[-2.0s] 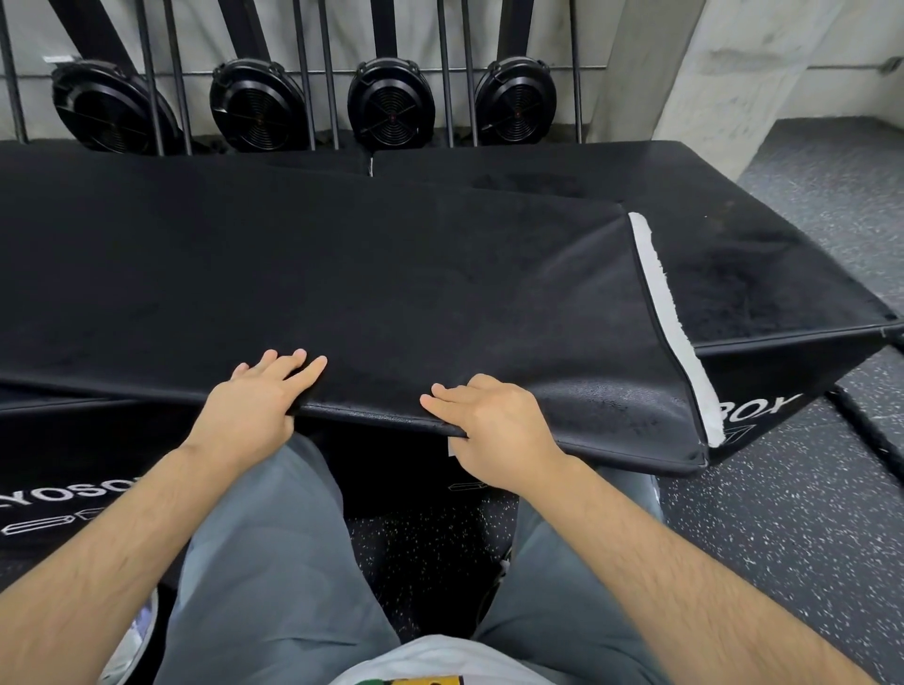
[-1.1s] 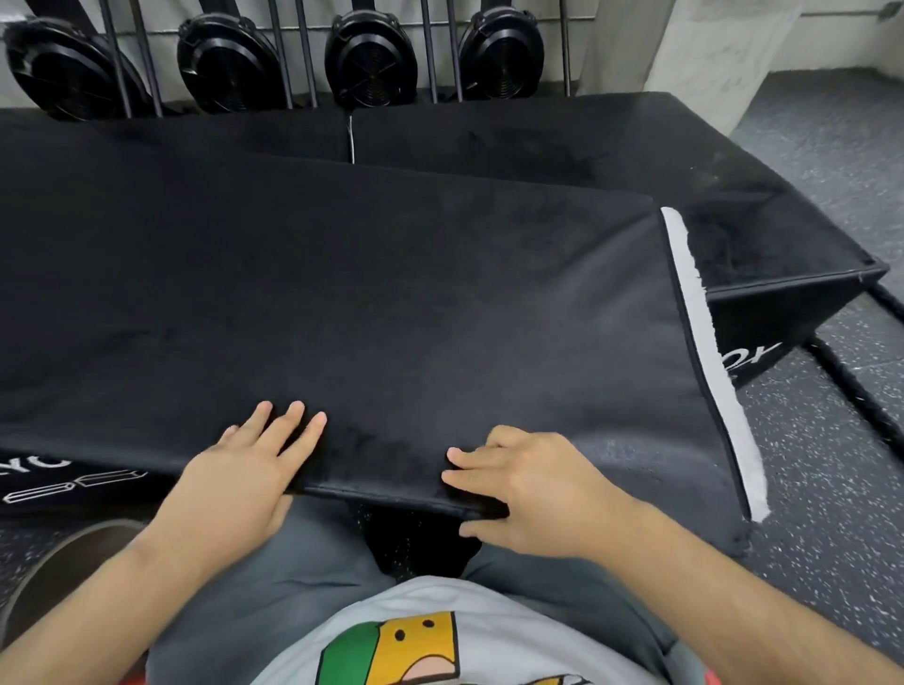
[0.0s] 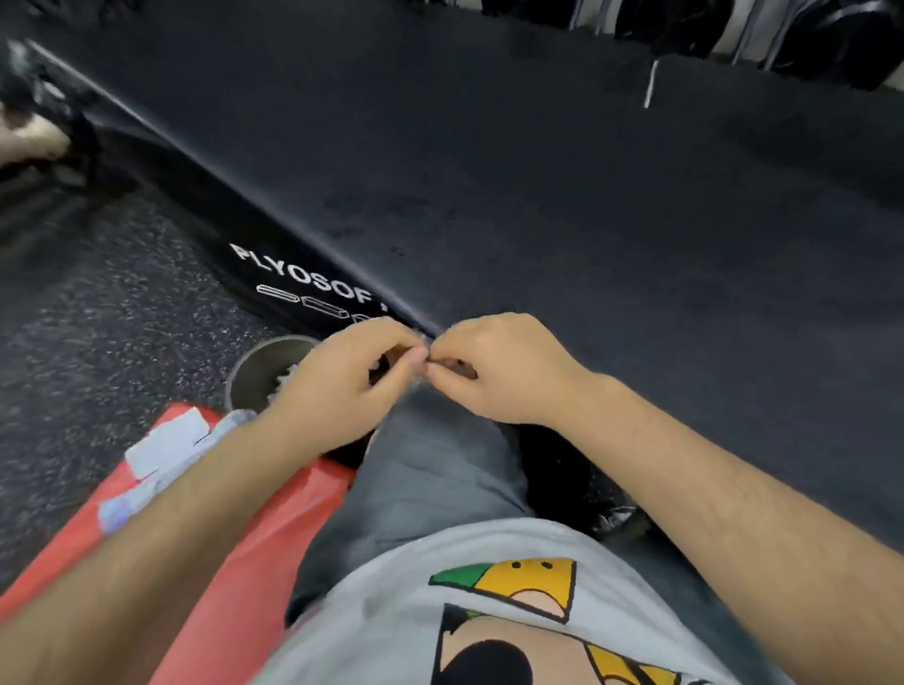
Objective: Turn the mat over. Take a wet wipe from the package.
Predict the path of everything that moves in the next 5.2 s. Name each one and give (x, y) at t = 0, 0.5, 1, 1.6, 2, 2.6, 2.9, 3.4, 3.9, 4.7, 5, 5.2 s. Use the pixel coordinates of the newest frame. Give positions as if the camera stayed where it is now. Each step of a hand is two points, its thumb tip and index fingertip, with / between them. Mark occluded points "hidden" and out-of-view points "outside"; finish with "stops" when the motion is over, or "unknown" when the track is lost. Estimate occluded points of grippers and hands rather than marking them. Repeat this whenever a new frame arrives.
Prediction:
white and purple wet wipe package: (162, 473) (162, 473) (172, 497) (187, 497) (194, 498) (203, 497) (209, 495) (215, 496) (223, 496) (232, 494) stops
left hand: (419, 352)/(424, 360) (122, 494)/(129, 487) (161, 494)/(155, 498) (161, 507)/(142, 518) (155, 509)/(145, 498) (160, 513)/(145, 497) (158, 505)/(153, 491) (148, 508)/(136, 486) (147, 516)/(133, 499) (146, 519)/(142, 493) (159, 509)/(152, 491) (158, 500)/(151, 487)
right hand: (427, 359)/(451, 377) (184, 456)/(190, 457) (171, 480)/(176, 487) (170, 480)/(177, 476) (177, 479)/(185, 480) (169, 481)/(176, 468) (178, 480)/(182, 477) (172, 485)/(184, 477) (173, 483)/(186, 485) (168, 483)/(185, 483) (163, 484)/(174, 476) (173, 485)/(188, 476)

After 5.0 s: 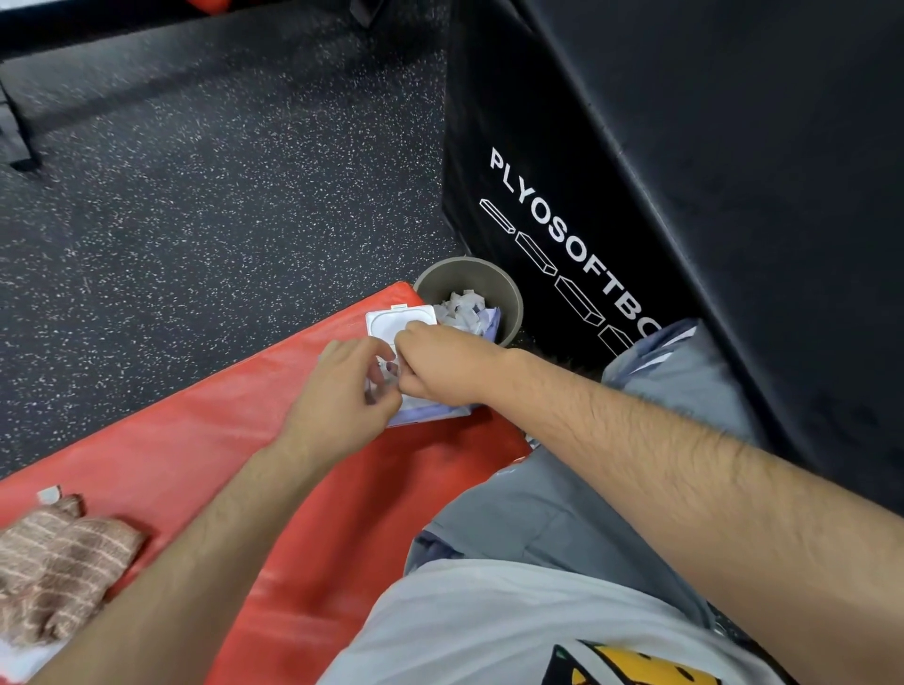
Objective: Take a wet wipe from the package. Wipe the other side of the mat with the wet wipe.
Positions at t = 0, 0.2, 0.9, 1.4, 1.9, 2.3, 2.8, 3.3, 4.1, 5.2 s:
white wet wipe: hidden hidden (422, 348) (602, 255) outside outside outside outside outside outside
left hand: (390, 385)/(392, 365) (391, 376)/(393, 362) (401, 378)/(392, 359) (627, 219)/(608, 228) outside outside outside outside outside outside
right hand: (398, 363)/(411, 362) (406, 369)/(419, 368) (427, 310)/(437, 313) (635, 232)/(636, 229) outside outside outside outside outside outside

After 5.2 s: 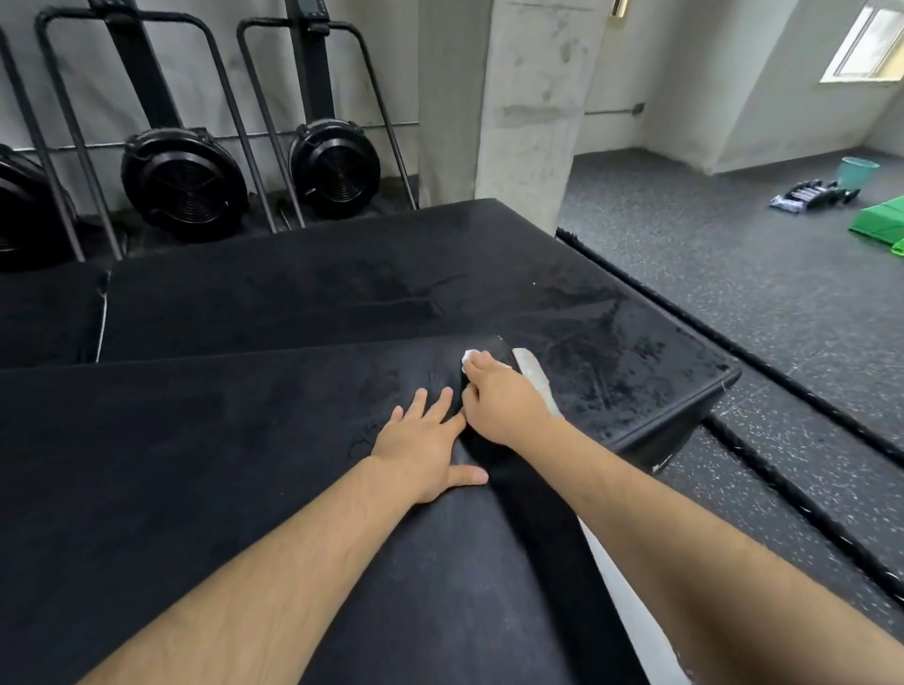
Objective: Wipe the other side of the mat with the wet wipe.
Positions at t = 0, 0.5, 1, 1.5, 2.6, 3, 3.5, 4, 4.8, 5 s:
white wet wipe: (470, 357) (478, 340) (473, 371) (497, 360) (481, 415) (509, 406) (499, 438) (527, 438) (506, 454) (502, 484)
left hand: (487, 471)/(468, 400) (489, 474)/(469, 400) (474, 474)/(466, 400) (473, 472)/(466, 399) (473, 469)/(465, 399) (495, 512)/(466, 424) (494, 514)/(466, 426) (515, 562)/(485, 462) (502, 596)/(483, 475) (487, 606)/(484, 481)
right hand: (475, 381)/(468, 361) (480, 349)/(482, 351) (481, 386)/(476, 399) (501, 373)/(498, 375) (484, 453)/(478, 429) (515, 437)/(509, 423) (499, 471)/(495, 448) (539, 466)/(528, 450) (507, 482)/(506, 448) (502, 526)/(496, 487)

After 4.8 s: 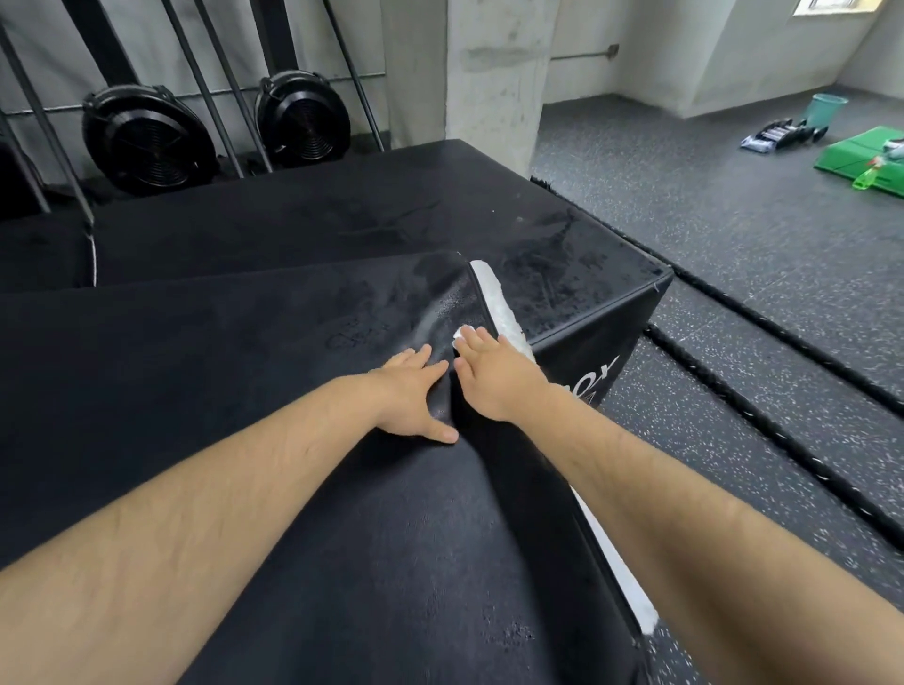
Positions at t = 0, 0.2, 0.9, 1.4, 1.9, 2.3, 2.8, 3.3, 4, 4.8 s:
white wet wipe: (460, 336) (455, 355) (478, 369) (483, 363) (465, 404) (476, 418) (488, 419) (483, 456) (503, 478) (524, 500)
left hand: (455, 432)/(441, 353) (444, 442)/(442, 357) (443, 444)/(441, 358) (447, 442)/(444, 358) (463, 480)/(443, 401) (468, 483)/(444, 403) (474, 509)/(463, 420) (474, 507)/(463, 422) (483, 522)/(476, 455) (480, 547)/(477, 483)
right hand: (460, 354)/(462, 335) (454, 381)/(453, 363) (461, 398)/(479, 380) (478, 385)/(486, 366) (463, 440)/(465, 432) (482, 449)/(478, 422) (480, 448)/(482, 432) (491, 488)/(489, 473) (511, 510)/(502, 480) (532, 536)/(520, 510)

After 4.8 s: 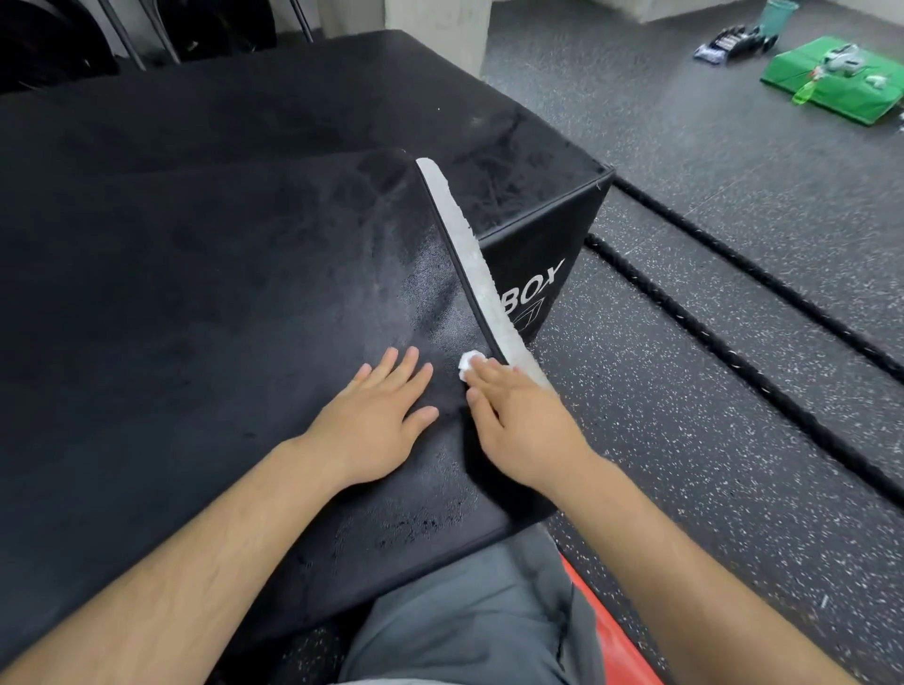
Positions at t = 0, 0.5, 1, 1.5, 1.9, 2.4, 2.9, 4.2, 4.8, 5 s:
white wet wipe: (470, 364) (468, 390) (475, 377) (514, 425) (481, 434) (500, 408) (524, 458) (446, 509) (407, 505) (405, 539)
left hand: (433, 406)/(428, 357) (460, 443)/(456, 384) (463, 444)/(455, 383) (461, 450)/(458, 385) (460, 455)/(456, 383) (462, 453)/(454, 382) (462, 467)/(462, 403) (423, 576)/(420, 459) (412, 587)/(409, 462) (412, 588)/(408, 462)
right hand: (477, 391)/(467, 376) (485, 421)/(462, 394) (483, 411)/(469, 388) (526, 459)/(504, 442) (500, 469)/(478, 446) (508, 446)/(495, 430) (519, 494)/(507, 472) (472, 526)/(447, 509) (438, 506)/(409, 505) (442, 545)/(412, 545)

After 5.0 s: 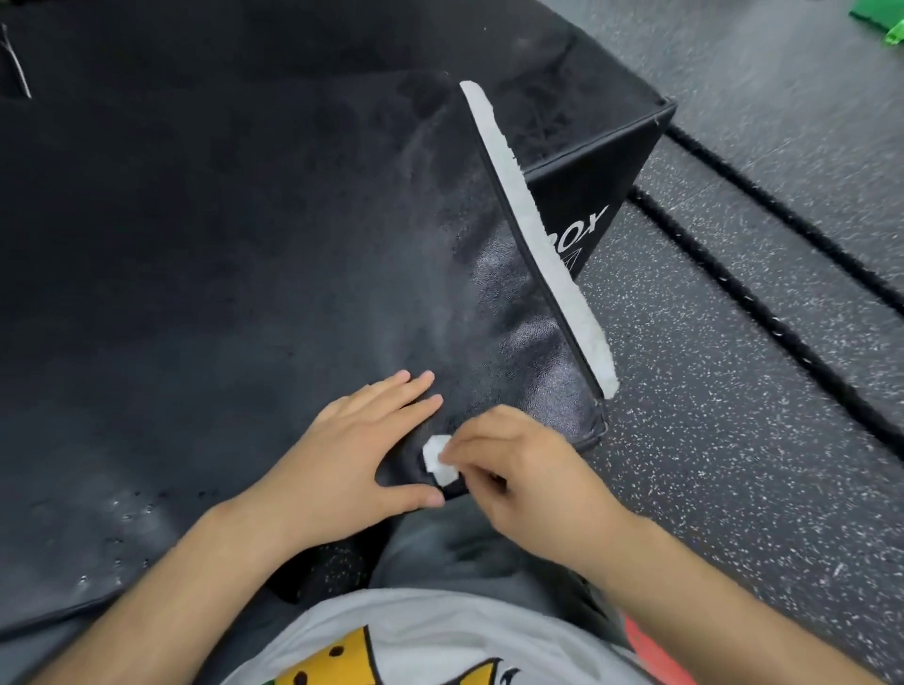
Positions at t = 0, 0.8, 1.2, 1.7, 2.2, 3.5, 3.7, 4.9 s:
white wet wipe: (441, 459) (455, 441) (468, 424) (424, 436) (463, 366) (475, 311) (455, 327) (420, 286)
left hand: (449, 500)/(446, 387) (449, 505)/(446, 388) (445, 503)/(445, 390) (440, 467)/(412, 348) (432, 430)/(419, 328) (415, 391)/(388, 290) stops
right hand: (476, 468)/(447, 465) (484, 445)/(460, 441) (493, 432)/(470, 425) (455, 440)/(433, 444) (497, 381)/(472, 376) (518, 347)/(491, 336) (463, 373)/(465, 348) (387, 314)/(414, 283)

